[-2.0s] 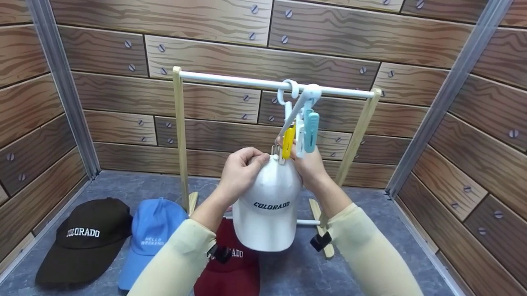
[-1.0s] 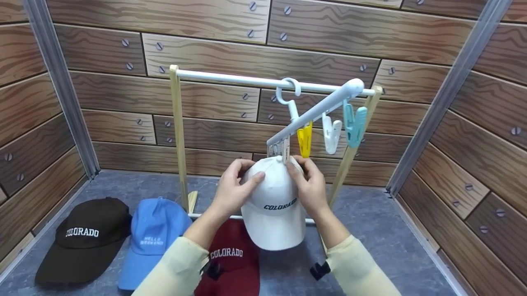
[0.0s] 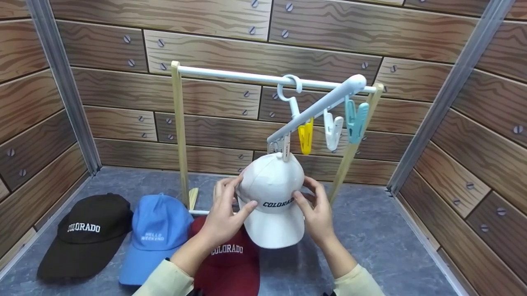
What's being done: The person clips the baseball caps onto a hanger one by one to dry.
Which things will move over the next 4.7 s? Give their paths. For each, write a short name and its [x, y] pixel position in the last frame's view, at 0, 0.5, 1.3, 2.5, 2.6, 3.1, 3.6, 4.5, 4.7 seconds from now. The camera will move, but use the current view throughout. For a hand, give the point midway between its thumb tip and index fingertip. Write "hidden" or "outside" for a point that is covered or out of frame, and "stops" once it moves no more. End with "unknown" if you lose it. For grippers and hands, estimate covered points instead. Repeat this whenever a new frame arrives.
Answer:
left hand: [258, 191] [252, 198] [249, 200] [235, 209] [232, 209] [225, 213] [224, 217] [225, 225] [226, 226]
right hand: [306, 188] [304, 196] [297, 208] [266, 230] [262, 232] [245, 238] [234, 238] stops

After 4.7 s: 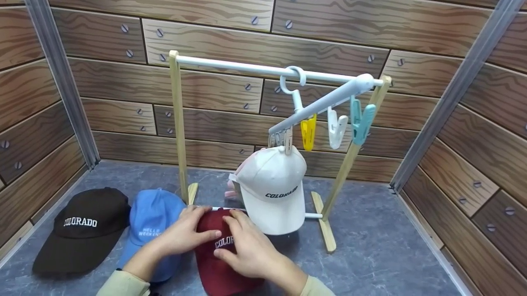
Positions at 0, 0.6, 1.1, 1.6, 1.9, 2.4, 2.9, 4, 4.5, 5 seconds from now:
right hand: [231, 234] [230, 234] [230, 233] [230, 230] [230, 229] [230, 228] [236, 220] [242, 217] [247, 226] [253, 226]

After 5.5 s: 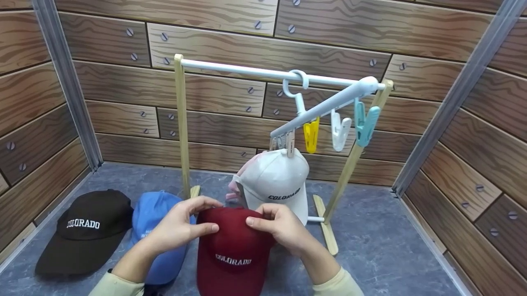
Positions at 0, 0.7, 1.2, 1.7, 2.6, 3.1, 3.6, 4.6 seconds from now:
dark red baseball cap: [234, 252] [243, 249] [255, 243] [262, 238] [272, 231] [274, 229] [276, 226] [279, 226]
left hand: [232, 218] [239, 215] [253, 207] [261, 203] [272, 195] [277, 191] [282, 187] [288, 191]
right hand: [259, 224] [269, 221] [284, 213] [291, 208] [302, 201] [306, 198] stops

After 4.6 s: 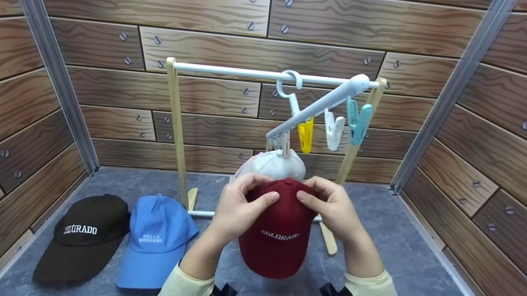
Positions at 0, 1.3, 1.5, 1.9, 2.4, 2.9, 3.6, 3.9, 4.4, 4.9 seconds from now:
dark red baseball cap: [276, 227] [277, 213] [276, 210] [276, 207] [277, 205] [277, 204] [280, 203] [280, 202] [282, 198] [284, 194]
left hand: [284, 191] [284, 177] [283, 175] [283, 170] [285, 168] [284, 166] [286, 166] [287, 166] [289, 164] [291, 161]
right hand: [304, 197] [309, 155] [309, 147] [307, 139] [307, 134] stops

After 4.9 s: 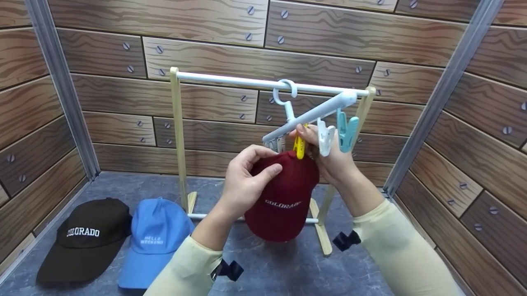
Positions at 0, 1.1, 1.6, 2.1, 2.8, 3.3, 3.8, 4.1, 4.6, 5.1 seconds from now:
left hand: [287, 165] [288, 162] [287, 163] [287, 165] [272, 173] [268, 181] [258, 189] [254, 195] [251, 203] [246, 208]
right hand: [299, 136] [301, 138] [301, 141] [312, 150] [315, 165] [316, 177] [315, 186] [315, 192] [314, 200] [313, 209]

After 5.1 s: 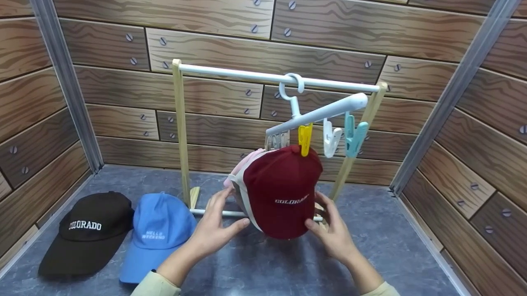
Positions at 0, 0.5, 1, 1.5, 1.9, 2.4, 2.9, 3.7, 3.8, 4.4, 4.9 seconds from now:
left hand: [249, 205] [247, 211] [246, 212] [245, 211] [233, 209] [218, 203] [203, 201] [189, 195] [187, 195] [174, 194] [170, 194]
right hand: [317, 207] [310, 217] [306, 223] [315, 215] [318, 212] [312, 218] [303, 226] [267, 245] [261, 246] [230, 245] [212, 240]

